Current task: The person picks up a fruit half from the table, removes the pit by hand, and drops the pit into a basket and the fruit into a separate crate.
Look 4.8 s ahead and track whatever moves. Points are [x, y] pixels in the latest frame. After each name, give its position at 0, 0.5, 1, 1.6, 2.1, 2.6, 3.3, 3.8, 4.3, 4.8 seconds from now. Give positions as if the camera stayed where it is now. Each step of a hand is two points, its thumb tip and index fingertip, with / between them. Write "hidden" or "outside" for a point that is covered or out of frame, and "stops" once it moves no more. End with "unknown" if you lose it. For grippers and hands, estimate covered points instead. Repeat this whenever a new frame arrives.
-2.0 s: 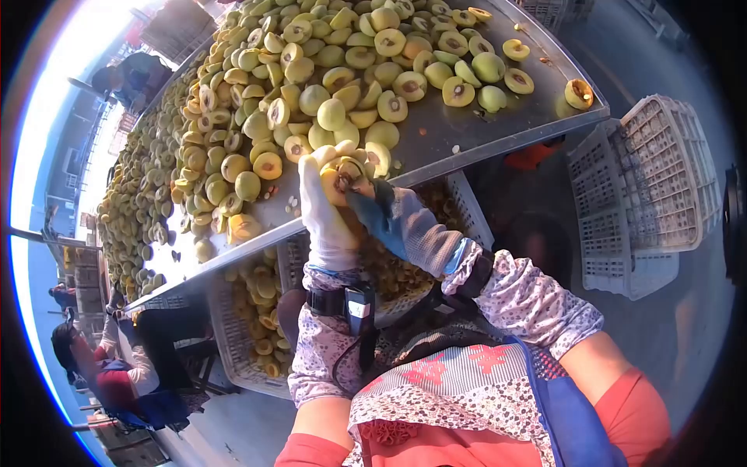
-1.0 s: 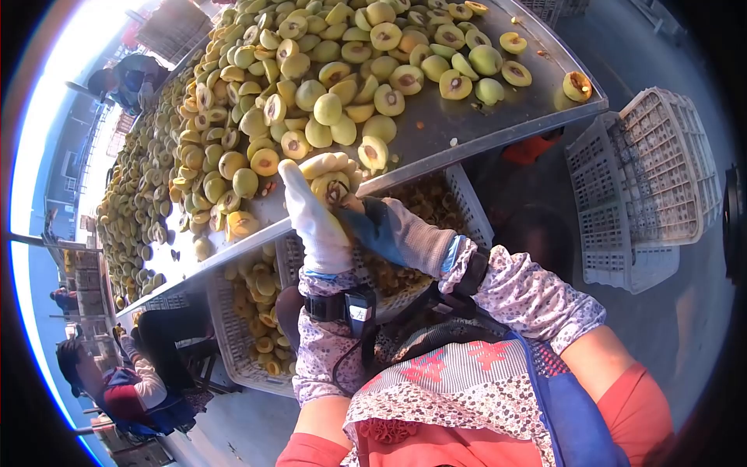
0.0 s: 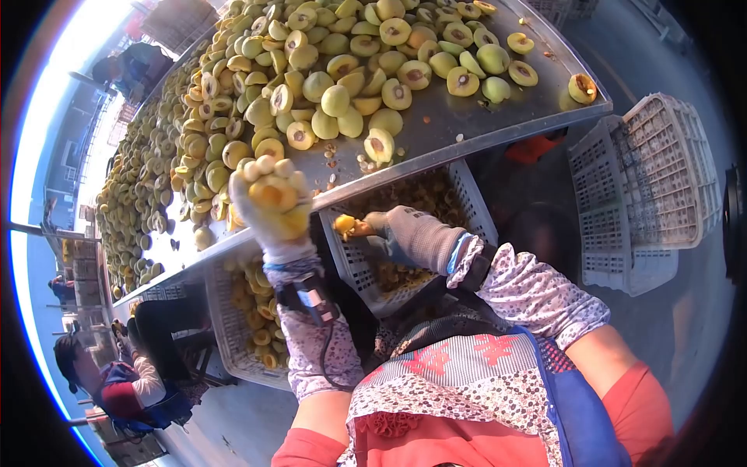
pitting tool with orange handle: [353, 226] [361, 221] [357, 221] [373, 148] [355, 159] [338, 182] [341, 190] [332, 200] [383, 229] [374, 220]
yellow-green fruit half: hidden hidden hidden [337, 161] [314, 162] [321, 170] [323, 177] [330, 186] hidden hidden
left hand: [239, 167]/[257, 173] [243, 160]/[230, 156] [290, 157]/[273, 141] [318, 152]/[315, 123] [330, 155]/[315, 133] [295, 150]/[320, 140] [296, 147]/[324, 139] [303, 144]/[339, 150] [230, 204]/[228, 199] [349, 129]/[323, 106]
right hand: [361, 240]/[364, 236] [367, 235]/[375, 219] [366, 239]/[371, 219] [362, 167]/[359, 165] [352, 179]/[353, 172] [327, 207]/[334, 191] [331, 201]/[337, 217] [333, 204]/[358, 253] [380, 244]/[395, 232] [393, 236]/[393, 222]

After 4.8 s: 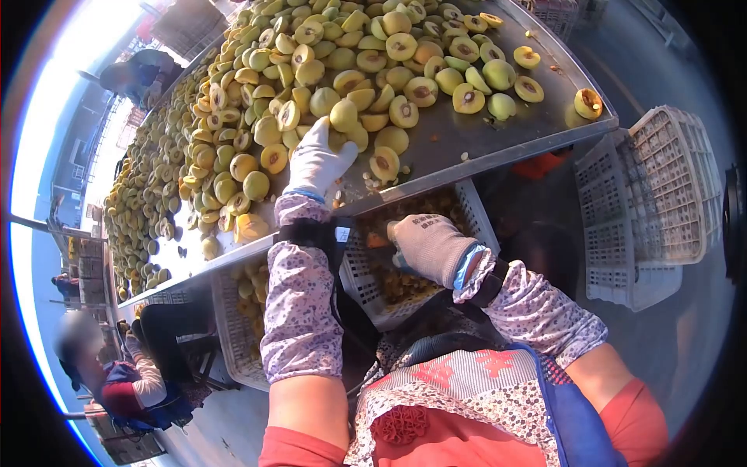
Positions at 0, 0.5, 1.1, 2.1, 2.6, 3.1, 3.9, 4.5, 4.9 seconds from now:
pitting tool with orange handle: [378, 238] [357, 188] [350, 202] [341, 214] [341, 226] [379, 243] [402, 189] [363, 194] [359, 210]
yellow-green fruit half: [337, 139] [324, 179] [330, 193] [340, 200] [340, 212] hidden hidden hidden hidden
yellow-green fruit half: [384, 163] [384, 163] [384, 163] [384, 163] [384, 163] [384, 163] [376, 152] [340, 187] [344, 196]
left hand: [355, 147]/[329, 122] [296, 171]/[311, 149] [335, 182]/[323, 167] [313, 178]/[333, 164] [326, 182]/[346, 170] [215, 236]/[213, 230] [378, 160]/[372, 140] [349, 171]/[344, 156] [318, 175]/[340, 167]
right hand: [396, 254]/[396, 240] [357, 208]/[360, 199] [347, 218]/[358, 212] [341, 217]/[359, 262] [343, 230]/[367, 276] [389, 260]/[402, 250] [404, 206]/[412, 196] [366, 210]/[372, 205] [353, 223]/[350, 217]

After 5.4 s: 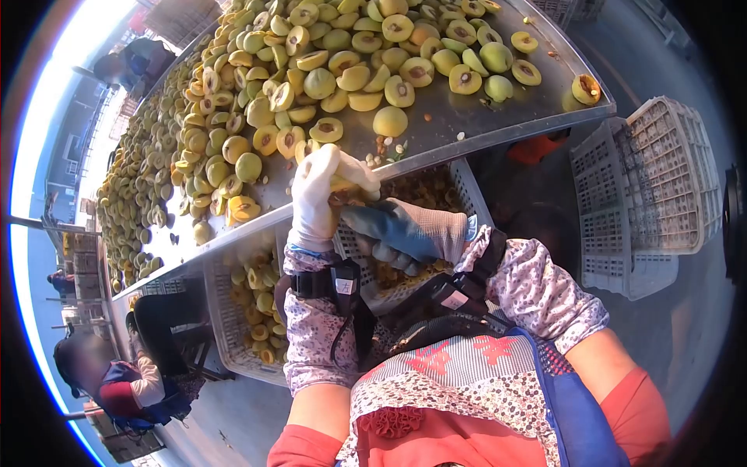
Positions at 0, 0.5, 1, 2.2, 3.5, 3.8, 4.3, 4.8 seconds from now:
pitting tool with orange handle: [344, 203] [379, 215] [370, 198] [349, 180] hidden hidden hidden [392, 212]
yellow-green fruit half: [343, 187] [233, 215] hidden hidden hidden hidden hidden hidden
yellow-green fruit half: [305, 152] [305, 152] [306, 149] [329, 164] [298, 197] [291, 194] [293, 210] [194, 265]
left hand: [329, 147]/[352, 168] [218, 191]/[218, 187] [322, 149]/[303, 138] [293, 151]/[317, 122] [301, 150]/[330, 146] [296, 156]/[320, 142] [287, 154]/[323, 144] [221, 205]/[234, 195]
right hand: [343, 214]/[366, 249] [375, 228]/[390, 220] [371, 215]/[383, 199] [339, 192]/[346, 197] [342, 213]/[347, 236] [346, 213]/[339, 233] [354, 235]/[348, 215] [397, 219]/[411, 209]

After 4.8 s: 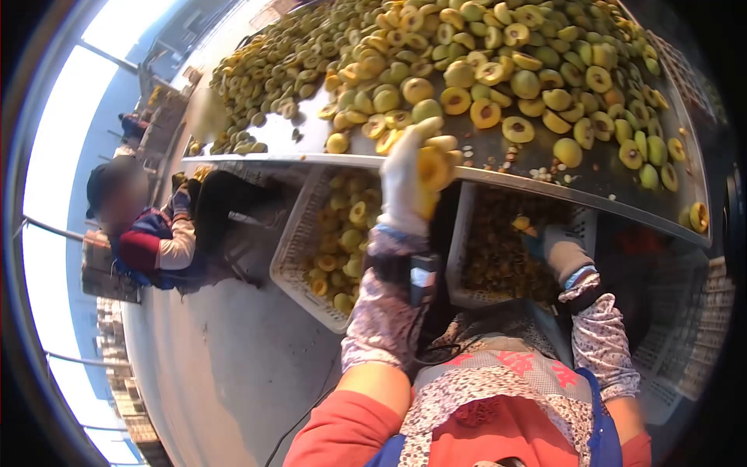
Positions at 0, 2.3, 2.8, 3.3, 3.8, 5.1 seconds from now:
pitting tool with orange handle: [525, 226] [556, 172] [549, 172] [539, 182] [534, 182] [535, 194]
yellow-green fruit half: hidden [547, 143] [539, 159] [536, 164] [540, 164] [529, 174]
left hand: [425, 130]/[438, 130] [555, 150]/[546, 118] [541, 147]/[541, 128] [515, 126]/[539, 131] [522, 118]/[549, 127] [516, 119]/[541, 131]
right hand: [528, 235]/[540, 233] [548, 181]/[540, 184] [540, 181]/[532, 179] [533, 189]/[522, 195] [525, 189]/[514, 197] [532, 198]/[526, 246]

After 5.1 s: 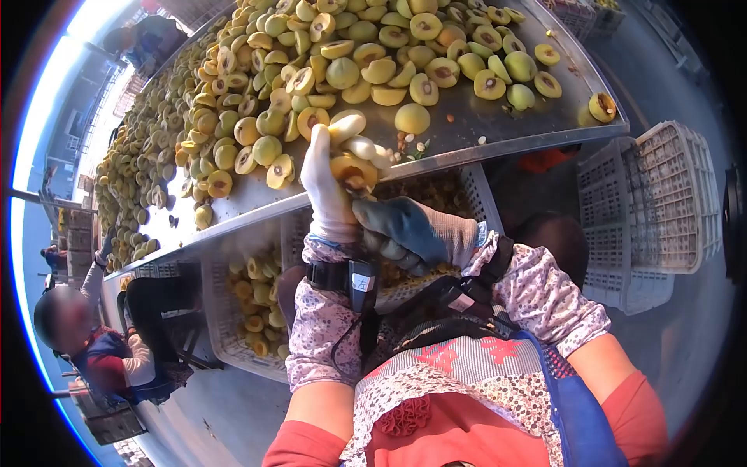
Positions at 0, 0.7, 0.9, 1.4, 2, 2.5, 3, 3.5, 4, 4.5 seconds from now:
pitting tool with orange handle: [361, 195] [386, 200] [376, 183] [371, 171] [363, 188] [368, 187] [361, 190] [355, 189] [358, 196] [358, 200]
yellow-green fruit half: [280, 172] [291, 160] [305, 148] [355, 158] [354, 170] [363, 167] [363, 174] [357, 175] [355, 183] [355, 184]
left hand: [314, 127]/[351, 122] [303, 162]/[283, 164] [314, 143]/[303, 136] [324, 136]/[353, 125] [325, 135]/[359, 137] [339, 132]/[368, 130] [348, 139]/[379, 144] [342, 143]/[366, 141] [338, 145]/[373, 154] [328, 145]/[365, 159]
right hand: [356, 203]/[379, 250] [385, 211]/[395, 200] [376, 199]/[379, 186] [364, 193]/[369, 184] [350, 199]/[355, 221] [358, 185]/[368, 233] [363, 192]/[376, 243] [358, 190]/[376, 244] [363, 200]/[382, 251] [359, 206]/[377, 256]

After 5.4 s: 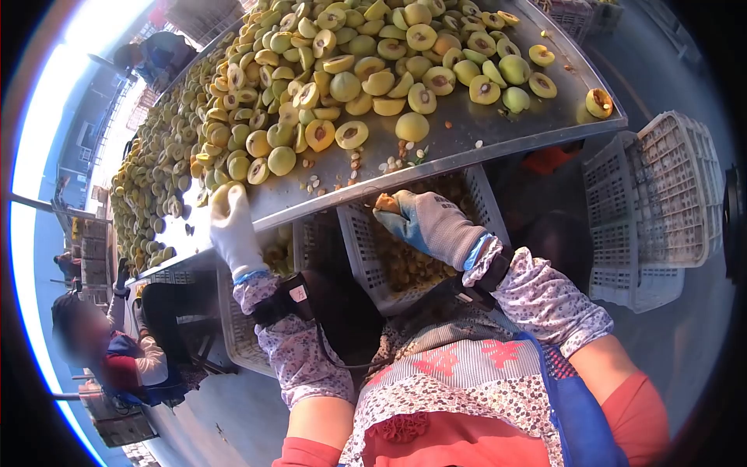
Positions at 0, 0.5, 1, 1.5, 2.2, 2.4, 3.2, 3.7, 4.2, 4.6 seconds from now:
pitting tool with orange handle: [386, 204] [398, 170] [379, 173] [377, 186] [377, 195] [368, 197] [370, 216] [390, 208] [388, 201] [382, 167]
yellow-green fruit half: [351, 135] [363, 133] [361, 158] [370, 167] [370, 178] [371, 176] [350, 181] hidden hidden hidden
yellow-green fruit half: [320, 134] [320, 134] [320, 134] [320, 134] [320, 134] [320, 134] [320, 134] [320, 134] [334, 128] [355, 151]
left hand: [238, 187]/[232, 188] [368, 128]/[365, 125] [339, 140]/[353, 127] [333, 144]/[359, 142] [365, 175]/[352, 145] [360, 163]/[355, 155] [317, 143]/[329, 158] [239, 185]/[229, 183] [337, 137]/[325, 118] [352, 154]/[344, 133]
right hand: [382, 217]/[389, 206] [401, 182]/[404, 180] [382, 184]/[389, 180] [369, 204]/[367, 196] [366, 220]/[365, 206] [363, 215]/[356, 209] [359, 226]/[370, 237] [388, 224]/[402, 211] [395, 220]/[401, 202] [379, 183]/[380, 176]

